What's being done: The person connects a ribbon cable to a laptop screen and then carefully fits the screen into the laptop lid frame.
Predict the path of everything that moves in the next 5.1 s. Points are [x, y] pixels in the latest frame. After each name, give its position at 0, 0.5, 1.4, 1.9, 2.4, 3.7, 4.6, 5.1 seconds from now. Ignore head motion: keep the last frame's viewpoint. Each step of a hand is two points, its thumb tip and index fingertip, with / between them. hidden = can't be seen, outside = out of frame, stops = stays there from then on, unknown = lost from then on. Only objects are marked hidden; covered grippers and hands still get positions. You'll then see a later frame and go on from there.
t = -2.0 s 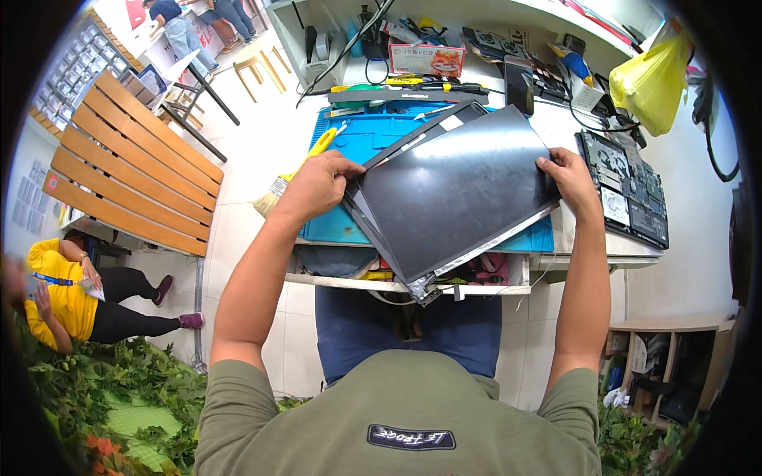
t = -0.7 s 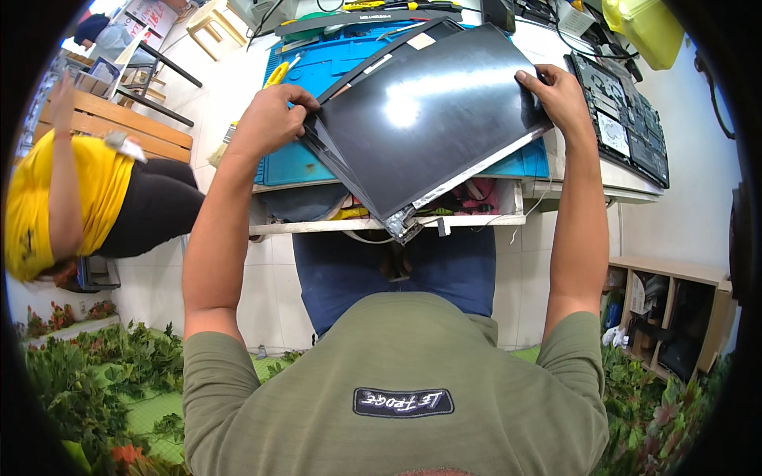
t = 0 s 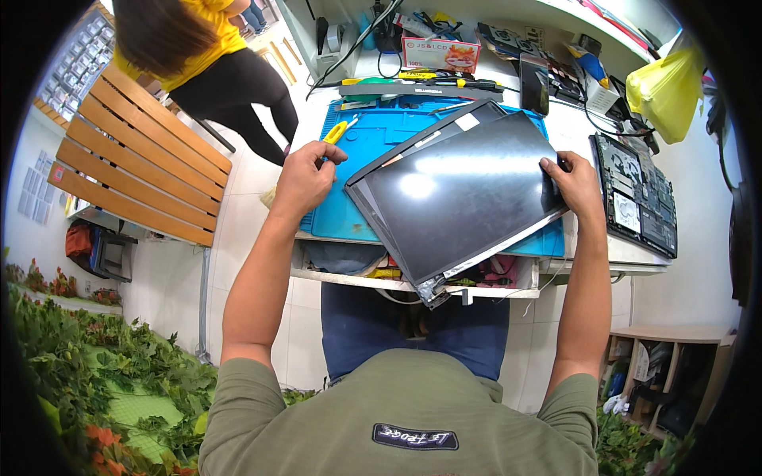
black laptop screen panel: [464, 194] [456, 194] [446, 196] [445, 195] [445, 194] [442, 184] [456, 187] [449, 185]
left hand: [330, 164]/[341, 157] [345, 202]/[353, 172] [349, 203]/[354, 175] [348, 203]/[355, 174] [345, 204]/[352, 176] [340, 207]/[350, 177] [334, 198]/[342, 174] [339, 201]/[323, 175]
right hand: [543, 161]/[556, 159] [538, 158]/[552, 152] [524, 147]/[537, 139] [523, 145]/[535, 136] [520, 148]/[532, 143] [515, 151]/[526, 147] [565, 158]/[561, 151] [550, 165]/[544, 154]

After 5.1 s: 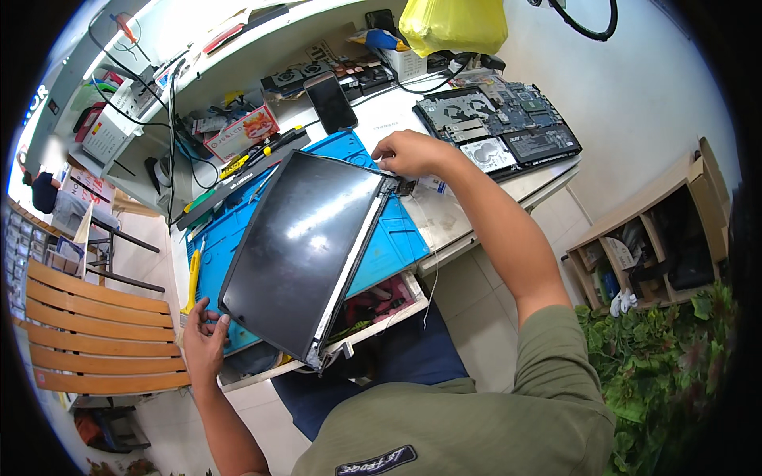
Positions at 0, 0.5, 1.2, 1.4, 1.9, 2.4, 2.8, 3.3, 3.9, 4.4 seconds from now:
black laptop screen panel: [305, 248] [304, 249] [305, 259] [300, 254] [307, 266] [309, 268] [304, 259] [307, 266] [308, 265] [307, 257]
black laptop lid frame with hinges: [306, 250] [306, 251] [306, 261] [302, 259] [310, 271] [311, 272] [306, 263] [309, 270] [311, 269] [310, 261]
thin white wire: [436, 268] [436, 268] [436, 268] [423, 253] [391, 217] [395, 233] [386, 220] [389, 232] [389, 235] [402, 256]
left hand: [226, 317]/[208, 300] [266, 351]/[242, 332] [254, 341]/[248, 323] [242, 339]/[238, 320] [221, 314]/[219, 295] [219, 302]/[219, 284] [219, 303]/[213, 282] [216, 300]/[212, 283] [220, 300]/[212, 285] [337, 309]/[337, 273]
right hand: [385, 167]/[377, 159] [377, 171]/[379, 166] [373, 174]/[380, 177] [377, 174]/[384, 177] [409, 253]/[411, 261] [412, 266]/[405, 279] [404, 249]/[399, 263] [401, 268]/[402, 276] [404, 268]/[409, 274] [404, 290]/[409, 267]

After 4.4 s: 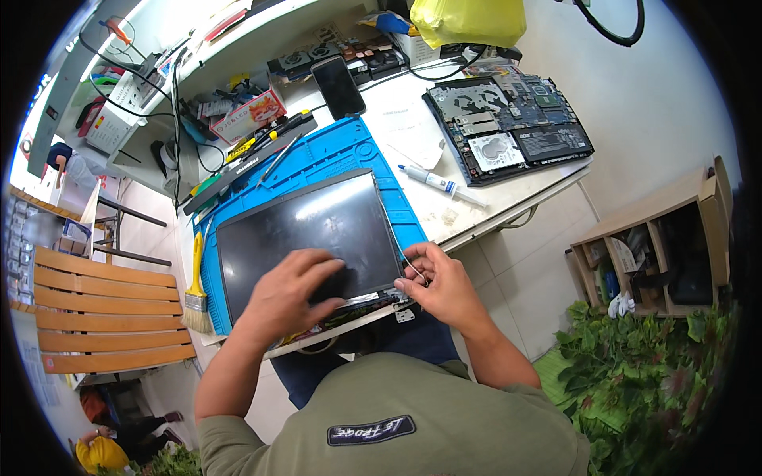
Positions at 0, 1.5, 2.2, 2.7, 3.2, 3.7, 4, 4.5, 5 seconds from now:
black laptop lid frame with hinges: [310, 251] [308, 265] [287, 271] [306, 257] [318, 255] stops
thin white wire: [400, 248] [402, 239] [398, 237] [385, 234] [381, 227] [379, 218] stops
left hand: [334, 298]/[335, 264] [322, 333]/[314, 308] [229, 324]/[222, 312] [227, 300]/[218, 285] [348, 179]/[369, 177] [358, 176]/[368, 171] stops
right hand: [400, 281]/[407, 259] [416, 292]/[413, 280] [426, 291]/[417, 273] [410, 275]/[414, 281] [404, 275]/[407, 282] [396, 296]/[403, 282] [396, 292]/[402, 282] [395, 293]/[401, 284] [395, 295]/[399, 277]

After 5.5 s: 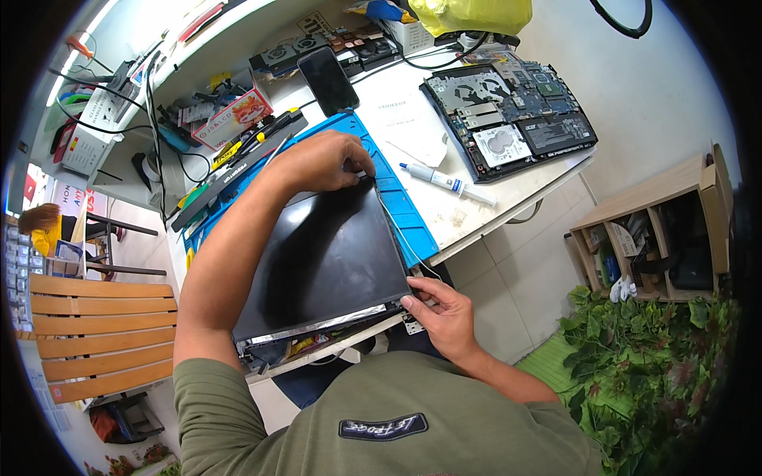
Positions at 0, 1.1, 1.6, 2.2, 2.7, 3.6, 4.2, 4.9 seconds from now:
black laptop screen panel: [319, 262] [308, 253] stops
black laptop lid frame with hinges: [320, 265] [308, 255] stops
thin white wire: [401, 236] [401, 236] [401, 236] [390, 216] [390, 205] [397, 197] [385, 180] [375, 177]
left hand: [352, 181]/[368, 174] [387, 312]/[404, 276] [394, 300]/[403, 277] stops
right hand: [405, 302]/[408, 280] [403, 301]/[406, 281] [405, 299]/[407, 280] [397, 216]/[400, 195] [400, 209]/[391, 188] [403, 224]/[384, 170] [391, 190]/[387, 172] [375, 170]/[374, 166]

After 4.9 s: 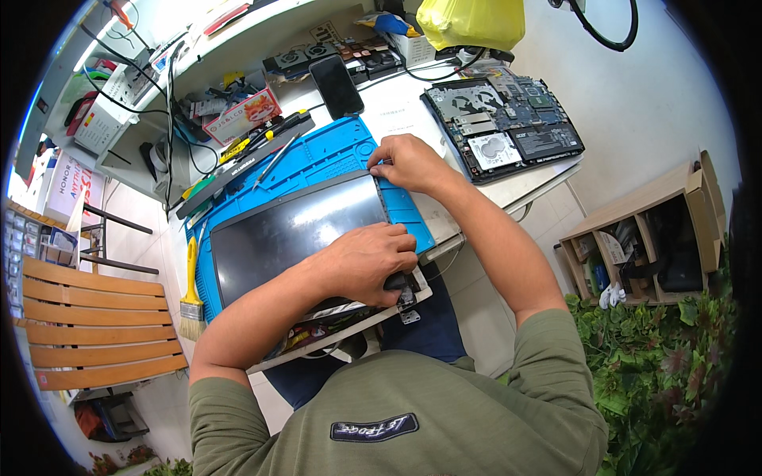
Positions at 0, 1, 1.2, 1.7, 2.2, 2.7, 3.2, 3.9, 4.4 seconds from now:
right hand: [376, 170]/[375, 167] [376, 172]/[376, 168] [377, 173]/[375, 169] [379, 177]/[375, 170] [383, 196]/[371, 164] stops

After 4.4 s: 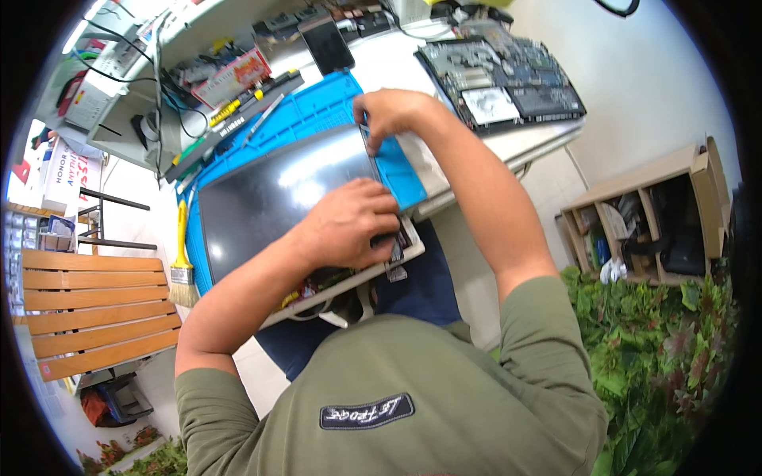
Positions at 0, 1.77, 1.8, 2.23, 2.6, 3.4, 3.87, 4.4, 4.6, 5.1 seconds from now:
black laptop screen panel: [293, 208] [294, 219] [293, 218] [274, 224] [289, 218] [296, 212] [298, 211] [295, 210] [291, 207] [290, 205]
black laptop lid frame with hinges: [294, 212] [285, 225] [284, 225] [282, 225] [296, 220] [297, 215] [296, 213] stops
left hand: [384, 242]/[388, 230] [202, 300]/[199, 287] [203, 303]/[200, 291] [220, 293]/[216, 284] [214, 298]/[209, 290] [380, 244]/[381, 232] stops
right hand: [376, 156]/[361, 123] [414, 253]/[414, 226] [413, 255]/[413, 226] [402, 269]/[407, 228] [402, 254]/[397, 228] [398, 240]/[391, 240] [395, 242]/[382, 241] [390, 238]/[383, 245] stops

